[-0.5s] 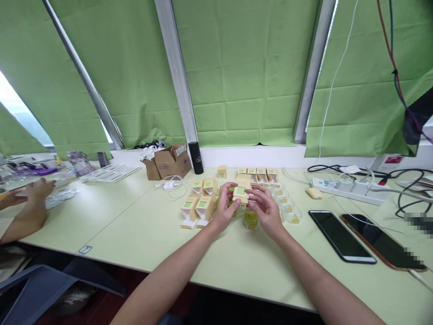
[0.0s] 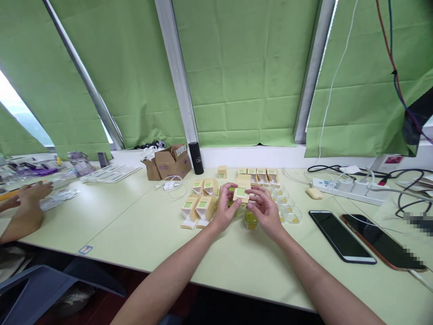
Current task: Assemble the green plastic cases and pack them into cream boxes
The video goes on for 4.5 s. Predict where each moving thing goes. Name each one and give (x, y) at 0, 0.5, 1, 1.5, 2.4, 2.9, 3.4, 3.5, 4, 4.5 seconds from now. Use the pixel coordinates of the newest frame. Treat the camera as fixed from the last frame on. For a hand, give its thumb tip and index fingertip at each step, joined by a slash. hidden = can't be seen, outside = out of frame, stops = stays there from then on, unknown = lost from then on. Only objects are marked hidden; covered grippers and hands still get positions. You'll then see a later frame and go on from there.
small cream cardboard box: (242, 192) (243, 191) (243, 191) (243, 191) (238, 188) (237, 192) (238, 214) (239, 217) (244, 222) (244, 222)
right hand: (247, 203)/(246, 193) (247, 202)/(247, 192) (248, 200)/(247, 193) (248, 200)/(247, 194) (251, 200)/(250, 188) (255, 197)/(253, 191) (254, 220)/(254, 217) (256, 220)/(256, 217) stops

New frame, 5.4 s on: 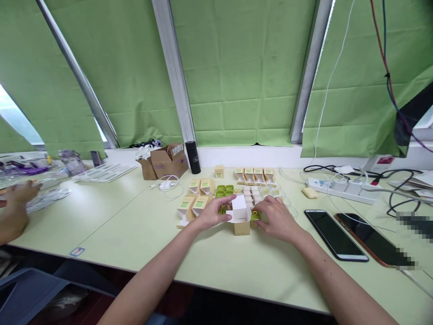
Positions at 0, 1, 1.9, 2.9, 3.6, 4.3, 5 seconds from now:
assembled green case with clear cover: (255, 218) (249, 199) (245, 208) (243, 214) (242, 216) (242, 219) (243, 219)
right hand: (256, 222)/(254, 216) (253, 204)/(250, 192) (249, 213)/(246, 203) (246, 219)/(243, 214) (247, 211)/(245, 214) (243, 214)/(243, 218) (257, 210)/(251, 205)

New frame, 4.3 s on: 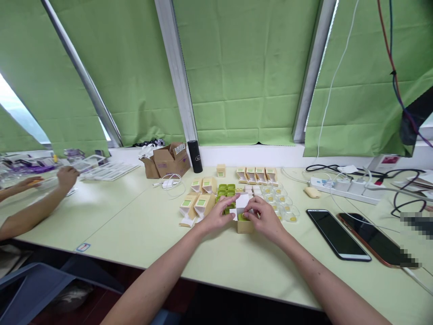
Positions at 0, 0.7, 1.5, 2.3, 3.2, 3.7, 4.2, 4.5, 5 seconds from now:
left hand: (236, 216)/(240, 195) (234, 213)/(239, 195) (237, 211)/(240, 195) (245, 211)/(239, 197) (245, 211)/(240, 197) (245, 211)/(236, 197) (245, 211)/(238, 205) (244, 211)/(238, 208) (244, 211)/(239, 209)
right hand: (245, 212)/(244, 216) (259, 208)/(253, 203) (257, 208)/(255, 199) (252, 209)/(253, 199) (246, 210)/(249, 202) (246, 211)/(249, 203) (246, 211)/(248, 203) (247, 211)/(247, 204) (250, 212)/(249, 211)

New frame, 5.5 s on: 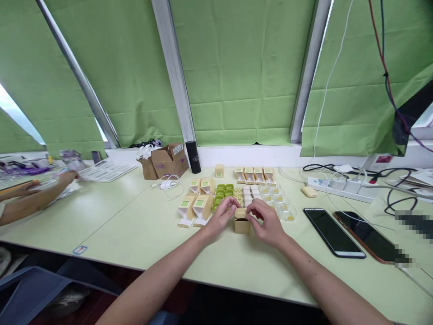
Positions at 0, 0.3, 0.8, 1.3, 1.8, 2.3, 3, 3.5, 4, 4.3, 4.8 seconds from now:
small cream cardboard box: (242, 222) (242, 221) (242, 221) (242, 221) (243, 221) (242, 221) (245, 218) (246, 220) (230, 172) (223, 169) (217, 178)
left hand: (237, 205)/(239, 207) (239, 209)/(239, 208) (240, 212)/(240, 208) (241, 215)/(240, 208) (241, 214)/(240, 208) (235, 209)/(236, 204) (232, 206)/(232, 203) (249, 227)/(256, 204) (229, 179)/(238, 165) (220, 170)/(227, 160) (219, 178)/(222, 172)
right hand: (249, 216)/(249, 217) (250, 218)/(248, 220) (250, 220)/(248, 222) (250, 222)/(250, 226) (253, 223)/(249, 220) (252, 225)/(245, 211) (264, 206)/(259, 200) (263, 207)/(258, 200) (261, 207)/(258, 199) stops

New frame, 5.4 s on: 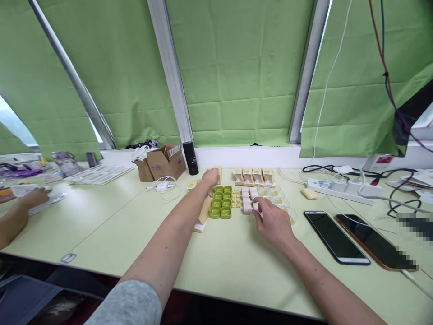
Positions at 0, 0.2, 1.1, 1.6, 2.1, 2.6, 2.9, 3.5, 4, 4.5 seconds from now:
green plastic case shell: (226, 213) (226, 213) (226, 213) (226, 213) (226, 213) (227, 215) (234, 218) (241, 215) (245, 208) (247, 203)
right hand: (257, 211)/(254, 204) (257, 211)/(254, 204) (256, 212)/(253, 206) (255, 214)/(251, 209) (246, 232)/(244, 234) (245, 231)/(241, 228) (251, 225)/(245, 220) (247, 221)/(244, 201) (249, 213)/(253, 192) (251, 209)/(256, 191)

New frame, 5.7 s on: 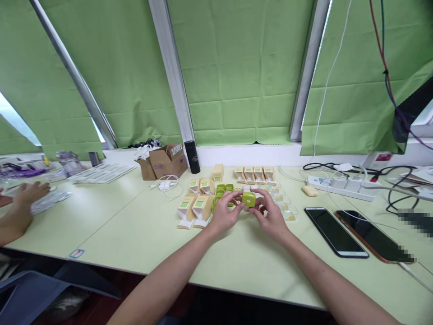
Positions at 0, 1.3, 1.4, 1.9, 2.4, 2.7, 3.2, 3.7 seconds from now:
green plastic case shell: (248, 200) (248, 201) (248, 203) (238, 196) (233, 190) (233, 190) (233, 190) (238, 193)
small pale yellow plastic part: hidden hidden hidden hidden hidden hidden (243, 211) (253, 194)
left hand: (244, 203)/(244, 194) (241, 206)/(248, 193) (241, 207)/(250, 195) (240, 202)/(240, 190) (237, 196)/(229, 184) (237, 196)/(229, 184) (235, 195)/(228, 184) (240, 199)/(234, 187)
right hand: (251, 208)/(251, 192) (249, 206)/(250, 197) (248, 206)/(249, 197) (251, 208)/(248, 203) (243, 215)/(240, 212) (242, 212)/(239, 211) (249, 212)/(243, 216) (253, 194)/(252, 193)

